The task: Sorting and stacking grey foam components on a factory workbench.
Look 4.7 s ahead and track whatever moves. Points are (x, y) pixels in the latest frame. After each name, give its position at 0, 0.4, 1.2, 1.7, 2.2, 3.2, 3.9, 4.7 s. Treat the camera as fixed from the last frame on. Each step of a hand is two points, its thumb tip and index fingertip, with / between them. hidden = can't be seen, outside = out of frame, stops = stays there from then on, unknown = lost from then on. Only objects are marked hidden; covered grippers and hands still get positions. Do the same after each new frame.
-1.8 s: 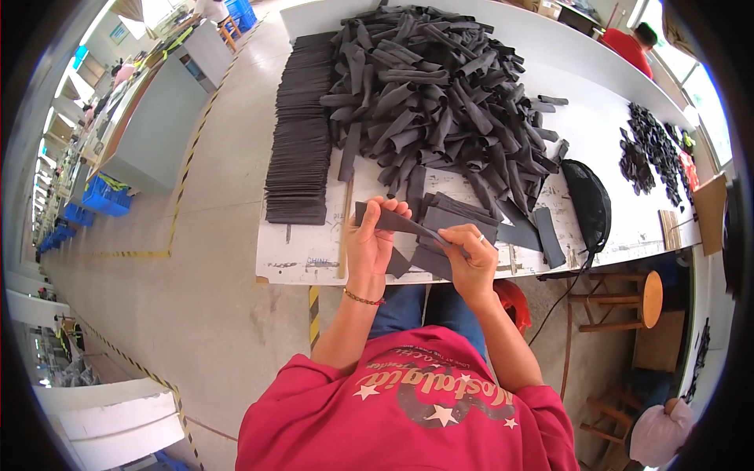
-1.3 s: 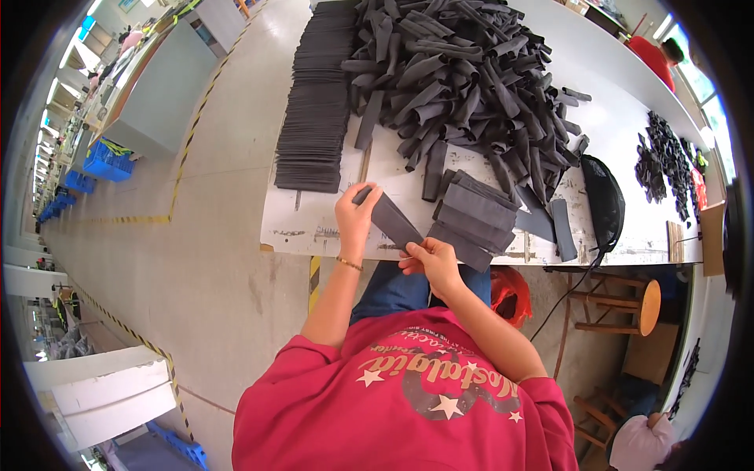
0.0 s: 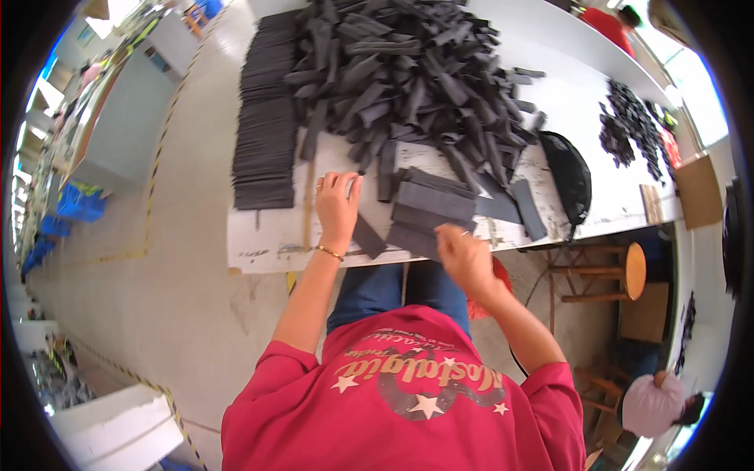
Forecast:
grey fabric sleeve: (386, 171) (394, 164) (364, 172) (378, 184) (386, 189) (359, 198) (356, 196) (354, 194)
flat black insert strip: (528, 210) (521, 198) (451, 210) (447, 220) (460, 216) hidden hidden hidden
left hand: (364, 181)/(355, 180) (386, 172)/(373, 171) (356, 167)/(370, 164) (377, 180)/(383, 172) (392, 189)/(394, 174) (396, 192)/(414, 185) (380, 179)/(397, 169) (366, 176)/(385, 164)
right hand: (446, 237)/(444, 228) (520, 212)/(526, 206) (444, 230)/(457, 209) (432, 227)/(436, 211) (437, 220)/(439, 203) (413, 234)/(417, 220) (419, 221)/(423, 215) (404, 217)/(409, 211)

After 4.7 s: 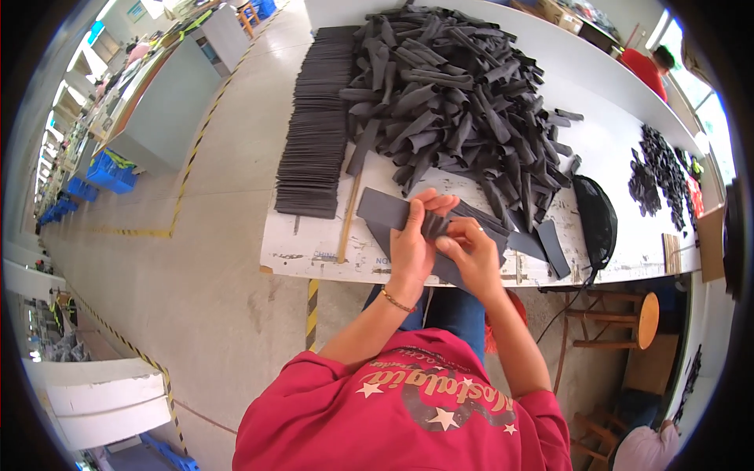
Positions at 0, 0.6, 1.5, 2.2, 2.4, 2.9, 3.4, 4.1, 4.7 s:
grey fabric sleeve: (404, 215) (425, 223) (397, 242) (404, 244) stops
grey fabric sleeve: (363, 146) (363, 146) (363, 146) (371, 129) (366, 149) (391, 186) (399, 186) (413, 198) (400, 205)
flat black insert strip: (553, 248) (553, 248) (553, 248) (545, 237) (547, 238) (488, 249) (471, 240) (484, 234) (453, 245)
left hand: (412, 200)/(430, 190) (387, 198)/(393, 193) (386, 212)/(382, 214) (361, 142)/(356, 141) (362, 150)/(364, 152) (387, 183)/(396, 179) (396, 185)/(404, 179) (415, 201)/(423, 191) (427, 205)/(442, 201)
right hand: (441, 242)/(447, 238) (456, 230)/(461, 229) (443, 279)/(448, 261) (546, 254)/(548, 248) (554, 250)/(555, 247) (471, 259)/(480, 237) (451, 248)/(454, 226) (461, 237)/(463, 216) (444, 255)/(451, 237)

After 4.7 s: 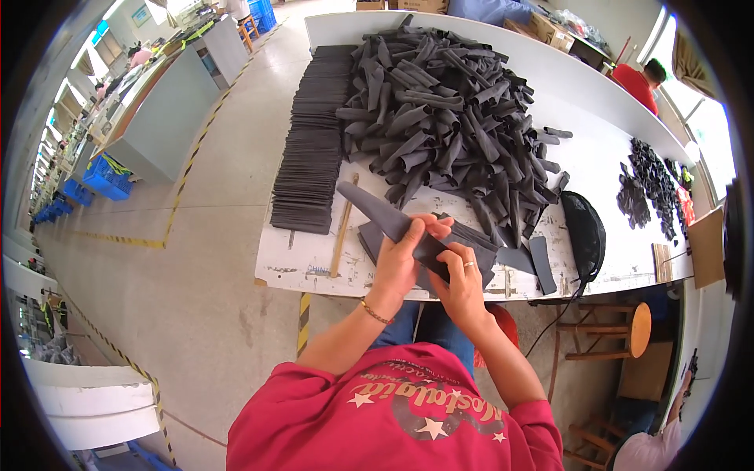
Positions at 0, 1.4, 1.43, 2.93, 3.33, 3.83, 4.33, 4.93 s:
grey fabric sleeve: (391, 220) (375, 225) (375, 224) (382, 236) (379, 229) (382, 230) (386, 232) (391, 237)
flat black insert strip: (441, 258) (420, 253) (420, 253) (424, 269) (426, 262) (427, 261) hidden hidden
left hand: (416, 221)/(431, 217) (396, 221)/(412, 213) (394, 219)/(410, 210) (365, 194)/(382, 193) (384, 204)/(400, 200) (388, 201)/(403, 215) (403, 217)/(416, 220) (392, 213)/(408, 202)
right hand: (433, 269)/(440, 251) (424, 276)/(432, 265) (427, 277)/(434, 267) (423, 281)/(433, 277) (433, 282)/(442, 278) (442, 282)/(448, 279) (432, 275)/(437, 271) (432, 271)/(440, 266)

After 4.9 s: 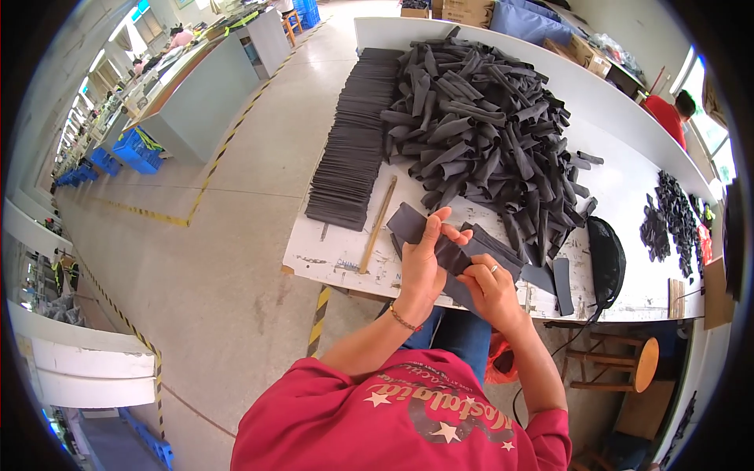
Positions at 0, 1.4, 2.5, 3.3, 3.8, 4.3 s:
grey fabric sleeve: (429, 239) (425, 231) (435, 216) (435, 232) (430, 235) (412, 256)
left hand: (432, 217)/(446, 209) (411, 209)/(433, 198) (432, 236)/(435, 241) (431, 236)/(431, 242) (416, 220)/(420, 226) (404, 238)/(394, 225)
right hand: (462, 277)/(470, 274) (470, 248)/(465, 253) (461, 250)/(463, 234) (454, 253)/(446, 249) (448, 253)/(441, 249) (421, 276)/(432, 274)

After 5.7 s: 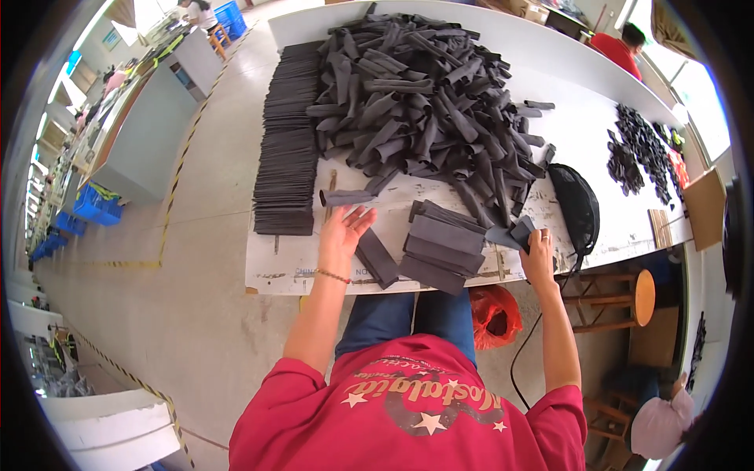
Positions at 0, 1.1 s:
flat black insert strip: (524, 233) (435, 245)
left hand: (341, 202)/(352, 205) (356, 204)/(361, 192)
right hand: (529, 248)/(534, 239) (428, 266)/(434, 233)

